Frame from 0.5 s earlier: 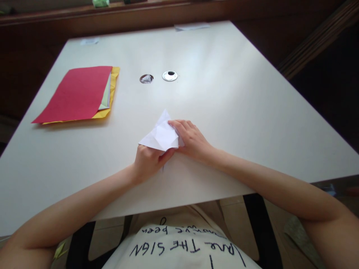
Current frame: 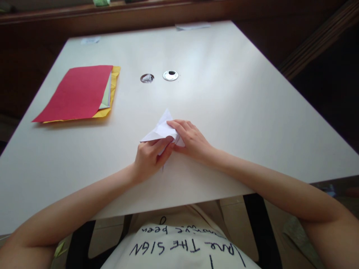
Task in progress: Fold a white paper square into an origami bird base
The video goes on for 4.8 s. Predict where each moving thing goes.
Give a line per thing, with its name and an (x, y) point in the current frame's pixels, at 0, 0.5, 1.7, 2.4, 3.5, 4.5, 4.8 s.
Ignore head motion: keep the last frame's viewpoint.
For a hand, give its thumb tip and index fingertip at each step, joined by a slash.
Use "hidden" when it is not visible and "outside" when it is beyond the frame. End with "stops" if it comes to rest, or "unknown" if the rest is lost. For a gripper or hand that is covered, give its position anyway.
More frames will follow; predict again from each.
white origami paper: (164, 133) (164, 134) (165, 137) (166, 141) (167, 137) (163, 142) (163, 142)
left hand: (171, 145)/(172, 145) (170, 144)/(169, 145) (168, 143)/(169, 108) (164, 142)/(172, 136) (167, 160)/(167, 153) (166, 173)/(173, 157) (166, 174)/(173, 157)
right hand: (170, 144)/(167, 124) (171, 144)/(166, 122) (170, 148)/(166, 128) (172, 147)/(166, 129) (173, 144)/(168, 131) (172, 147)/(166, 134) (172, 147)/(166, 134)

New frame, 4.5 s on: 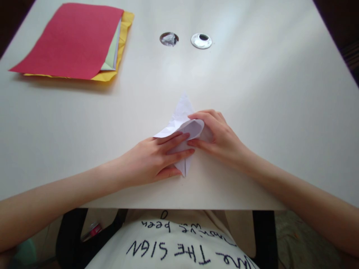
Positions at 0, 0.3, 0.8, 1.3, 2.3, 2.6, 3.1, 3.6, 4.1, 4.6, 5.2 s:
left hand: (180, 171)/(191, 152) (180, 171)/(192, 152) (180, 170)/(192, 152) (181, 170)/(192, 151) (180, 169)/(192, 150) (179, 168)/(192, 149) (180, 168)/(192, 150) (179, 169)/(190, 146) stops
right hand: (192, 139)/(188, 120) (192, 138)/(188, 121) (193, 139)/(191, 120) (197, 145)/(194, 146) (198, 141)/(194, 143) (198, 141)/(194, 141) (196, 141)/(195, 142) (197, 140)/(195, 140) (201, 140)/(196, 141) (198, 140)/(194, 141) (212, 164)/(203, 163)

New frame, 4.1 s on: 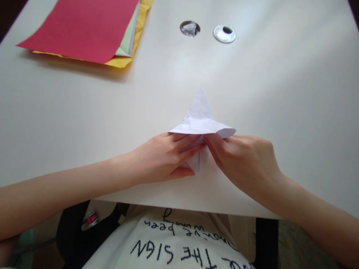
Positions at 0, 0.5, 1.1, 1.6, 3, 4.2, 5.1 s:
left hand: (193, 168)/(205, 145) (193, 169)/(204, 147) (194, 170)/(206, 147) (194, 170)/(206, 145) (197, 173)/(208, 143) (202, 176)/(210, 140) (205, 183)/(203, 144)
right hand: (219, 141)/(212, 142) (217, 141)/(211, 141) (228, 167)/(220, 166) (233, 165)/(219, 156) (232, 167)/(215, 150) (230, 166)/(215, 152) (233, 161)/(224, 141)

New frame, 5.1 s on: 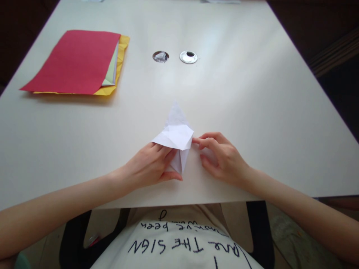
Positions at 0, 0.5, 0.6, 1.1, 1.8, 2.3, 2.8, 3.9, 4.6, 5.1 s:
white origami paper: (177, 137) (177, 136) (176, 137) (178, 132) (177, 130) (177, 134) (176, 133) (176, 163) (178, 175) (173, 187)
left hand: (184, 177)/(180, 146) (185, 175)/(182, 144) (184, 176)/(182, 143) (186, 178)/(181, 144) (185, 177)/(182, 144) (186, 173)/(182, 145) (186, 174)/(183, 144) (194, 145)/(188, 143) (190, 95)/(185, 103) unknown
right hand: (205, 155)/(194, 140) (202, 146)/(197, 145) (202, 137)/(199, 135) (193, 133)/(188, 131) (190, 130)/(189, 127) (191, 132)/(188, 128) (190, 130)/(186, 132) (189, 152)/(193, 155) (195, 154)/(193, 159) (197, 161)/(187, 166)

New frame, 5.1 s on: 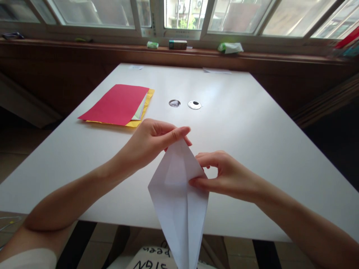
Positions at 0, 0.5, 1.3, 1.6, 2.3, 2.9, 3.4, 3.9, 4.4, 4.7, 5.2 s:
white origami paper: (179, 193) (180, 190) (180, 170) (182, 168) (181, 171) (181, 172) (180, 175) (180, 176) (179, 177) (181, 171) (185, 160)
left hand: (191, 127)/(188, 144) (192, 135)/(173, 149) (193, 150)/(191, 155) (186, 160)/(182, 164) (188, 154)/(183, 158) (189, 156)/(186, 158) (191, 154)/(188, 155) (191, 146)/(188, 148) (189, 144)/(185, 150) (191, 149)/(189, 140) (181, 155)/(186, 152)
right hand: (196, 181)/(189, 183) (197, 181)/(198, 184) (186, 159)/(187, 163) (189, 162)/(187, 165) (190, 166)/(191, 169) (189, 161)/(201, 170) (189, 165)/(202, 172) (188, 165)/(198, 175) (188, 165)/(201, 174) (192, 159)/(204, 170) (196, 160)/(200, 164)

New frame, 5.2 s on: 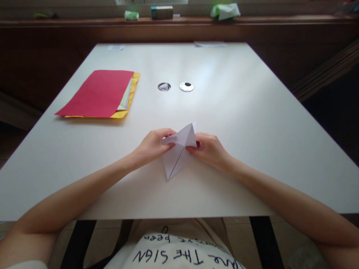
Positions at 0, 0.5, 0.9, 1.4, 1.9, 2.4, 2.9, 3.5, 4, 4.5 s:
white origami paper: (179, 148) (180, 148) (182, 147) (183, 145) (185, 143) (186, 141) (187, 139) (189, 138) (188, 148) (188, 149)
left hand: (174, 144)/(179, 140) (173, 140)/(170, 141) (173, 140)/(170, 143) (174, 142)/(170, 140) (175, 146)/(169, 147) (176, 146)/(168, 148) (176, 151)/(177, 151) (171, 173)/(183, 164) (174, 197)/(186, 187) (171, 195)/(184, 188)
right hand: (191, 147)/(196, 151) (191, 147)/(197, 150) (191, 147)/(197, 151) (192, 146)/(197, 149) (193, 145)/(198, 147) (190, 151)/(191, 155) (189, 152)/(187, 155) (183, 151)/(189, 153) (186, 163)/(191, 166) (186, 161)/(192, 165)

